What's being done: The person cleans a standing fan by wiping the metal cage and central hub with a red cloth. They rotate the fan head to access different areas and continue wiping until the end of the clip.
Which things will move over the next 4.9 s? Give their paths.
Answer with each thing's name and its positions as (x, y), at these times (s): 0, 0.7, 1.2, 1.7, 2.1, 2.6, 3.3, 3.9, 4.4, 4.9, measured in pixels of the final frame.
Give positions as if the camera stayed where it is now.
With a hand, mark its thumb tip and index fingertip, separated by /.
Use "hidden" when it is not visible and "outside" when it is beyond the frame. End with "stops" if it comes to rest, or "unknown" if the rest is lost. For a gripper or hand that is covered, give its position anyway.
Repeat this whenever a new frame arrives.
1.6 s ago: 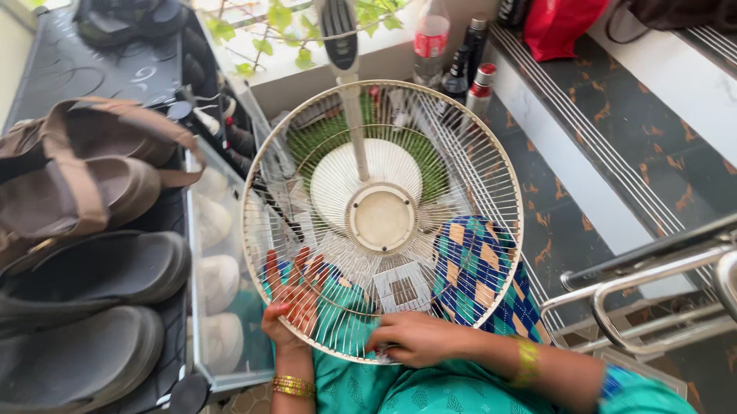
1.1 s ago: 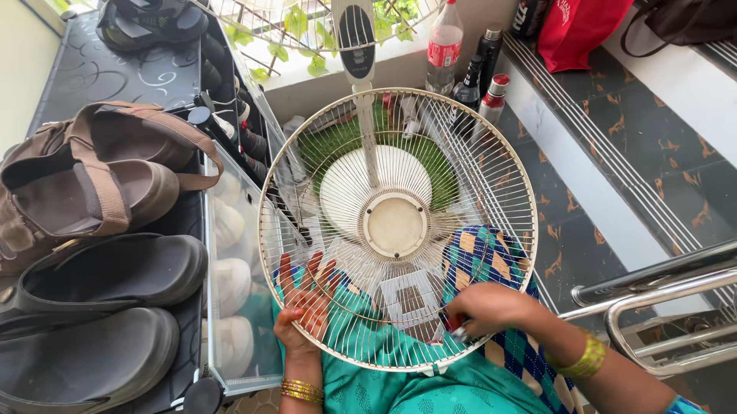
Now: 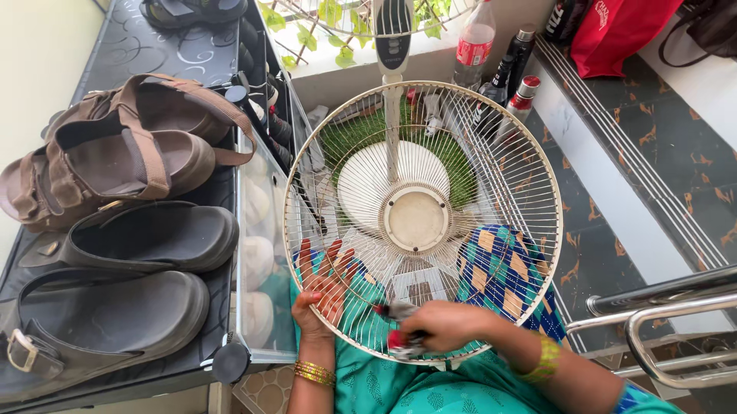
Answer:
red and grey cloth: (398, 330) (423, 288) (385, 139) (331, 284) (331, 184) (345, 145) (466, 132) (399, 125) (324, 154) (365, 323)
right hand: (426, 346)/(403, 343) (438, 300)/(427, 292) (392, 155)/(392, 128) (348, 286)/(338, 278) (343, 187)/(341, 180) (359, 152)/(349, 145) (474, 142)/(474, 132) (403, 111)/(410, 102) (330, 166)/(325, 157) (381, 332)/(373, 329)

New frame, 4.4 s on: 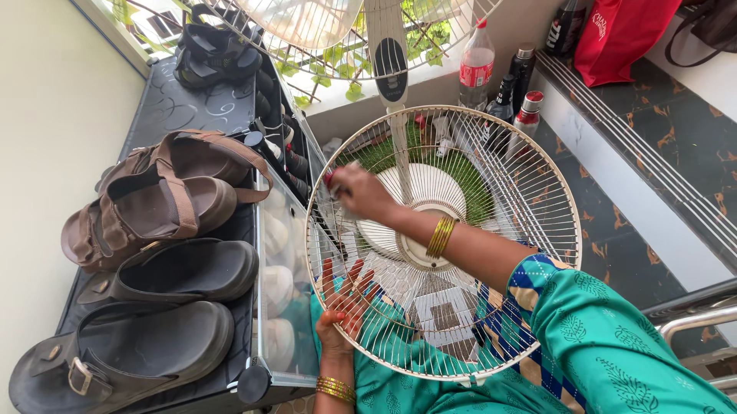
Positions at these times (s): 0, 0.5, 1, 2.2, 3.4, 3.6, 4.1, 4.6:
red and grey cloth: (332, 183) (382, 342) (346, 267) (444, 148) (338, 224) (339, 225) (407, 152) (359, 189)
right hand: (338, 193)/(333, 186) (398, 350)/(390, 348) (359, 278)/(352, 272) (452, 163)/(452, 154) (355, 249)/(339, 237) (360, 239)/(337, 232) (420, 168)/(410, 140) (372, 194)/(353, 186)

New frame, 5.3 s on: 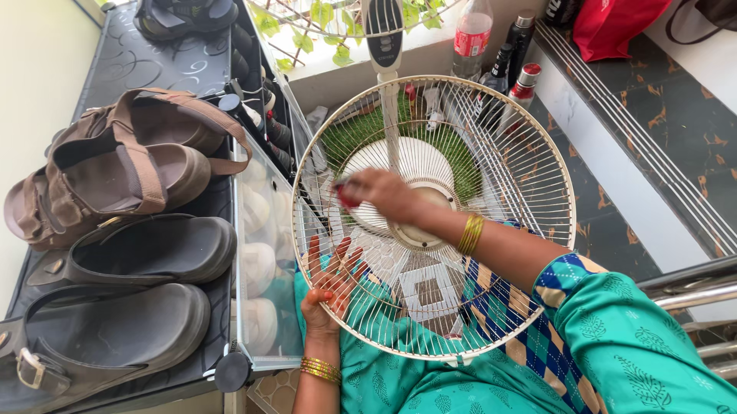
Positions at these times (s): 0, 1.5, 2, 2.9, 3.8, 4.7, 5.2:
red and grey cloth: (347, 193) (458, 151) (475, 179) (349, 194) (440, 320) (389, 245) (488, 189)
right hand: (352, 195)/(343, 189) (467, 170)/(465, 143) (480, 192)/(485, 161) (347, 218)/(350, 205) (455, 320)/(437, 316) (398, 256)/(386, 243) (495, 196)/(489, 179)

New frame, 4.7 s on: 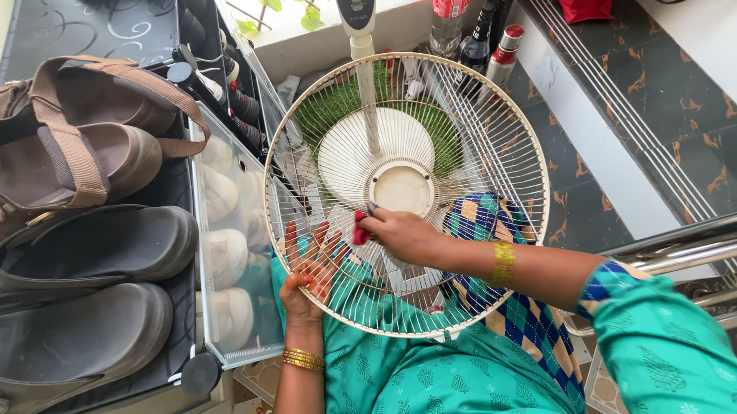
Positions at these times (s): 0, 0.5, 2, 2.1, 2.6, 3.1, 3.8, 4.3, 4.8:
white round wire fan grille: (402, 193) (404, 192) (415, 215) (418, 222) (442, 223) (471, 244) (440, 208) (445, 214) (446, 230)
red and grey cloth: (364, 225) (466, 163) (457, 291) (457, 283) (602, 220) (631, 211) (553, 190) (553, 196) (682, 103)
left hand: (308, 278)/(291, 222) (306, 276)/(292, 225) (300, 241)/(310, 229) (298, 237)/(314, 231) (283, 237)/(281, 218) (271, 239)/(292, 208) (274, 239)/(293, 224) (291, 155)/(309, 162) (303, 167)/(319, 180)
right hand: (373, 237)/(361, 223) (474, 170)/(468, 153) (461, 311)/(460, 284) (458, 300)/(463, 276) (601, 238)/(604, 215) (683, 196)/(649, 191) (576, 164)/(549, 166) (588, 172)/(563, 171) outside/(729, 99)

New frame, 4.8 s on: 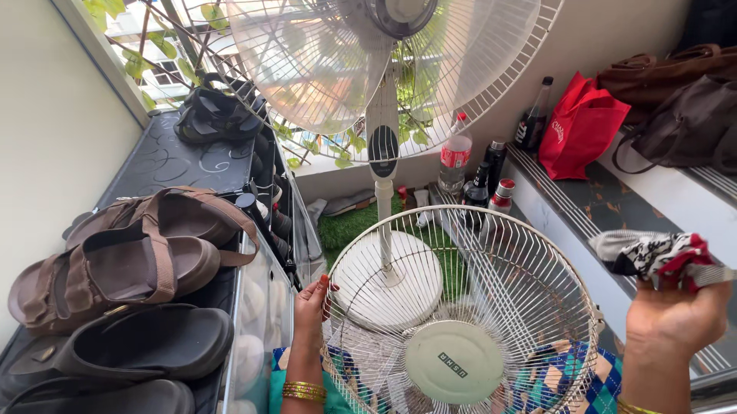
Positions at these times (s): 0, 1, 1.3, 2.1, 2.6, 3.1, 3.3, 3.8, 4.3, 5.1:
white round wire fan grille: (455, 354) (452, 345) (454, 345) (456, 337) (459, 333) (460, 324) stops
red and grey cloth: (659, 258) (502, 252) (483, 255) (473, 235) (352, 262) (372, 221) (443, 200) (404, 204) (339, 272) (343, 266)
left hand: (322, 278)/(335, 291) (323, 280)/(331, 297) (324, 283)/(330, 296) (327, 285)/(334, 295) (338, 278)/(343, 289) stops
right hand: (723, 277)/(698, 260) (493, 264)/(519, 236) (470, 275)/(476, 250) (458, 271)/(459, 241) (358, 299)/(353, 268) (373, 240)/(372, 226) (431, 206)/(434, 201) (398, 202)/(405, 202) (336, 263)/(333, 263) (341, 261)/(341, 254)

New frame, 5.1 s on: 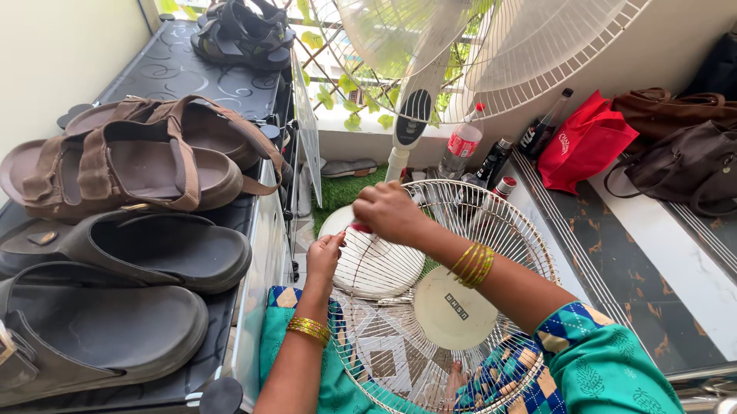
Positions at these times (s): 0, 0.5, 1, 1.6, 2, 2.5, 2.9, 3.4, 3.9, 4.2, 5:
red and grey cloth: (362, 224) (354, 209) (451, 190) (465, 215) (379, 238) (375, 236) (388, 251) (365, 243) (338, 279) (358, 311) (366, 346)
left hand: (342, 233)/(345, 245) (341, 233)/(344, 246) (341, 231)/(342, 247) (342, 231)/(342, 247) (344, 229)/(344, 246) (359, 244)/(348, 247) (362, 242)/(348, 248) (346, 236)/(346, 244) (331, 233)/(343, 244) stops
right hand: (360, 219)/(361, 212) (352, 222)/(351, 216) (451, 180)/(448, 175) (469, 212)/(470, 195) (380, 260)/(373, 246) (388, 241)/(378, 221) (397, 267)/(386, 251) (379, 248)/(371, 232) (348, 308)/(338, 298) (340, 365)/(338, 358) (367, 371)/(364, 362)

